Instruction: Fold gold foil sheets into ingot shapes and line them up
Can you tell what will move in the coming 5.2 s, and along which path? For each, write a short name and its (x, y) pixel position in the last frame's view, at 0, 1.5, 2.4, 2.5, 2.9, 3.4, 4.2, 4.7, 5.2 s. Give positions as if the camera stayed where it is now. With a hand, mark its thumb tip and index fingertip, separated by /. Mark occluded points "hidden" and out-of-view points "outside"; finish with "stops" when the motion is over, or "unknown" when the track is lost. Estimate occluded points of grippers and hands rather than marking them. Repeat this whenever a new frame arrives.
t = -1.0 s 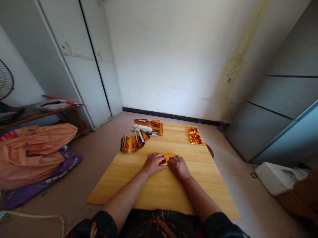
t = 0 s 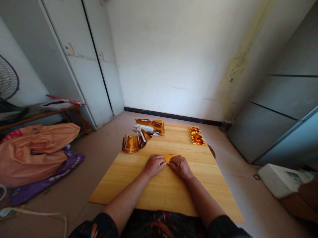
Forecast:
left hand: (165, 163)/(166, 164) (164, 155)/(165, 150) (166, 158)/(166, 160) (166, 158)/(167, 159) (166, 159)/(167, 160) (165, 159)/(168, 159) (163, 157)/(164, 154) (158, 157)/(164, 154) (159, 158)/(164, 153)
right hand: (170, 163)/(169, 164) (175, 156)/(175, 157) (172, 159)/(171, 160) (172, 159)/(171, 160) (175, 160)/(173, 160) (173, 158)/(169, 156) (167, 158)/(171, 156) (178, 160)/(176, 159) (176, 157)/(174, 152)

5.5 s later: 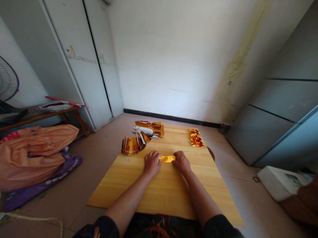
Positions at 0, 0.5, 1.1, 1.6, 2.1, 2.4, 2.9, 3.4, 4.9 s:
right hand: (175, 161)/(173, 156) (177, 163)/(174, 161) (175, 163)/(172, 158) (175, 163)/(173, 156) (173, 163)/(171, 163) (170, 165)/(165, 163) (173, 163)/(170, 160) (170, 163)/(170, 166) (174, 159)/(174, 160)

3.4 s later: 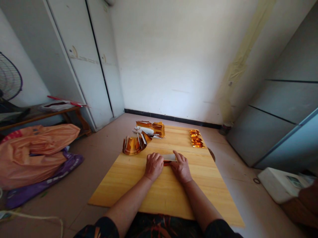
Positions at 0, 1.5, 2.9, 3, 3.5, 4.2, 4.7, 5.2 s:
right hand: (171, 163)/(170, 166) (175, 160)/(175, 160) (169, 160)/(171, 157) (170, 161)/(172, 157) (176, 158)/(176, 158) (173, 163)/(177, 159) (179, 160)/(178, 158) (177, 163)/(175, 162)

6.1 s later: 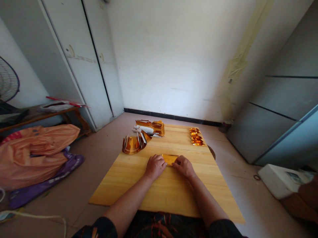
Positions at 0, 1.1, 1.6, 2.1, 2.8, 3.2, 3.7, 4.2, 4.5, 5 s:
gold foil sheet with white backing: (169, 159) (169, 162) (169, 166) (169, 166) (169, 166) (169, 166) (168, 170) stops
left hand: (166, 164)/(164, 166) (161, 165)/(165, 164) (160, 168)/(166, 168) (163, 168)/(163, 170) stops
right hand: (174, 163)/(175, 164) (177, 167)/(173, 166) (177, 167)/(173, 168) (177, 166)/(174, 169) (172, 164)/(169, 158) (172, 162)/(168, 153) (169, 165)/(167, 166) (171, 167)/(168, 166) (178, 168)/(175, 166) (177, 174)/(171, 173)

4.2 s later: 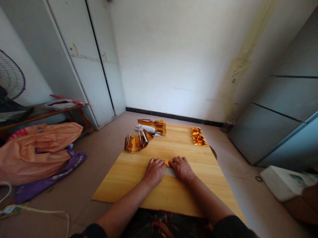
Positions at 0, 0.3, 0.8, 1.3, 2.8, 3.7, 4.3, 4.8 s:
left hand: (165, 168)/(167, 168) (165, 169)/(167, 168) (166, 168)/(167, 169) (168, 175)/(170, 176) (168, 176)/(170, 177) (170, 179)/(172, 178) (167, 171)/(167, 173) (167, 173)/(169, 175)
right hand: (172, 167)/(169, 165) (180, 167)/(177, 165) (179, 173)/(173, 172) (176, 178)/(174, 175) (176, 170)/(177, 172) (177, 170)/(176, 170) (174, 172)/(170, 172) (172, 172)/(168, 171)

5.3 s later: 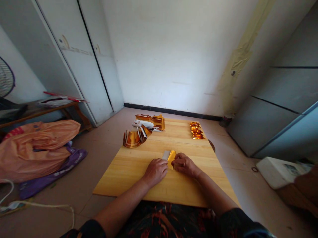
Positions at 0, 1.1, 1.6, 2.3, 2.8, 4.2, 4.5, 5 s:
right hand: (175, 168)/(171, 165) (176, 166)/(173, 158) (176, 165)/(174, 151) (171, 165)/(170, 166) (171, 162)/(172, 164) (171, 160)/(171, 162) (172, 161)/(171, 162) (174, 160)/(172, 161)

